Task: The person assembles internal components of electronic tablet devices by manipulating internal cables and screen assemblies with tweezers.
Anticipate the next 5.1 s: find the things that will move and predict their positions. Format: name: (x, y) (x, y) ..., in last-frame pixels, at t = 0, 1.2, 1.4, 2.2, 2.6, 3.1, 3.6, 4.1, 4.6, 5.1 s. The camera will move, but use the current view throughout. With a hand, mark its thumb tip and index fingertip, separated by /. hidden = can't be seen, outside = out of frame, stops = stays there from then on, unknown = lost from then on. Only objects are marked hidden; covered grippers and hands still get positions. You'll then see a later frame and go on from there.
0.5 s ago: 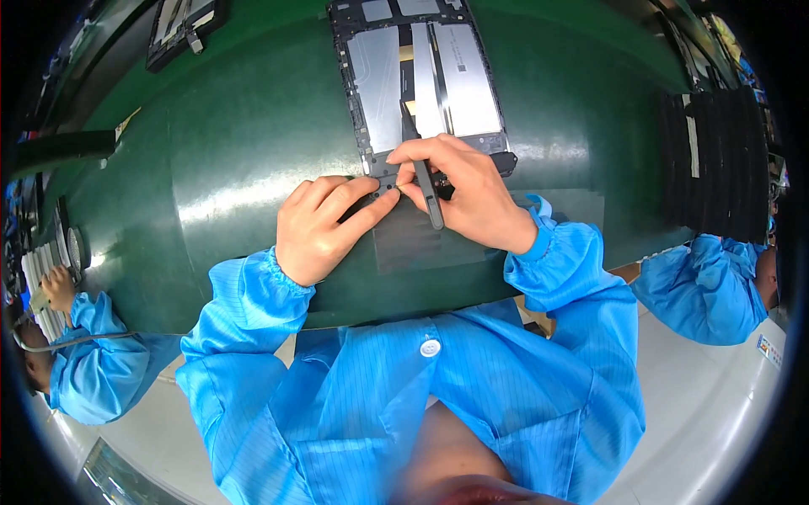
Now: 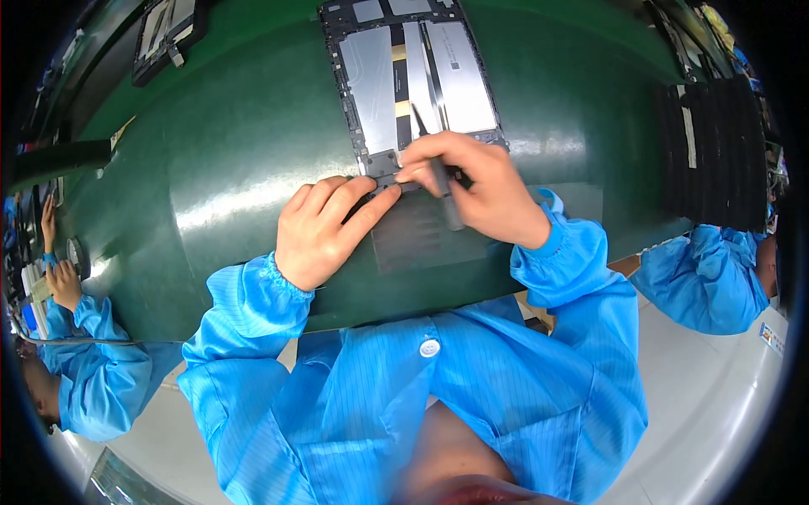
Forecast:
black tweezers: (437, 172) (490, 189) (460, 203) (472, 217) (464, 214) (448, 130) (420, 124) (421, 125) (425, 123) (460, 129)
small black tape strip: hidden hidden hidden (432, 239) (429, 240) (411, 198) (406, 183) stops
left hand: (360, 221)/(392, 189) (357, 229)/(387, 195) (358, 228)/(387, 195) (379, 271)/(411, 257) (380, 273)/(413, 257) (365, 245)/(392, 228) (354, 223)/(373, 201) (355, 223)/(375, 201) (355, 231)/(388, 197) (357, 223)/(388, 196)
right hand: (422, 173)/(409, 153) (458, 184)/(446, 168) (434, 204)/(420, 185) (449, 228)/(443, 221) (435, 230)/(443, 220) (427, 133)/(432, 132) (395, 125)/(405, 129) (394, 128)/(405, 130) (401, 124)/(411, 128) (437, 134)/(446, 131)

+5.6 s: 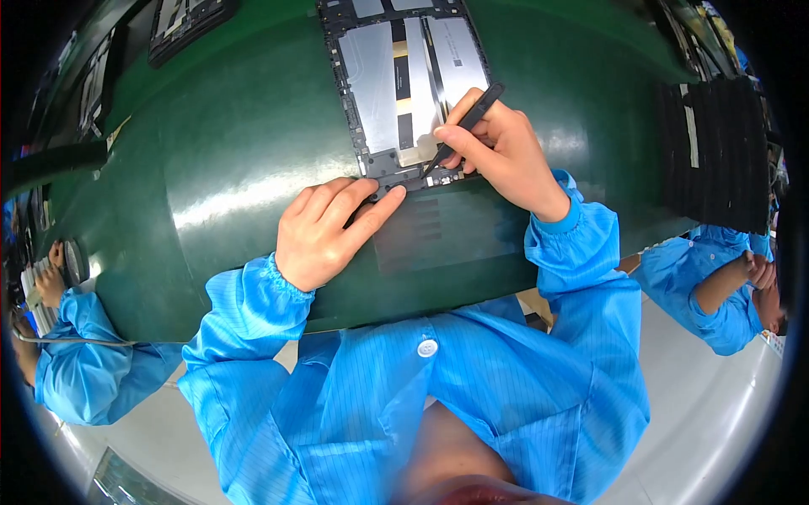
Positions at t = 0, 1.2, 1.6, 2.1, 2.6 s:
open tablet assembly: (411, 83) (409, 83) (403, 81) outside outside
black tweezers: (461, 129) (462, 128) (460, 127) (459, 106) (423, 91)
left hand: (359, 219)/(395, 192) (363, 218)/(408, 189) (348, 215)/(383, 188) (351, 10)/outside (128, 74)/(121, 86)
right hand: (440, 130)/(450, 131) (438, 130)/(449, 131) (439, 123)/(450, 127) (435, 109)/(422, 86) (413, 120)/(405, 92)

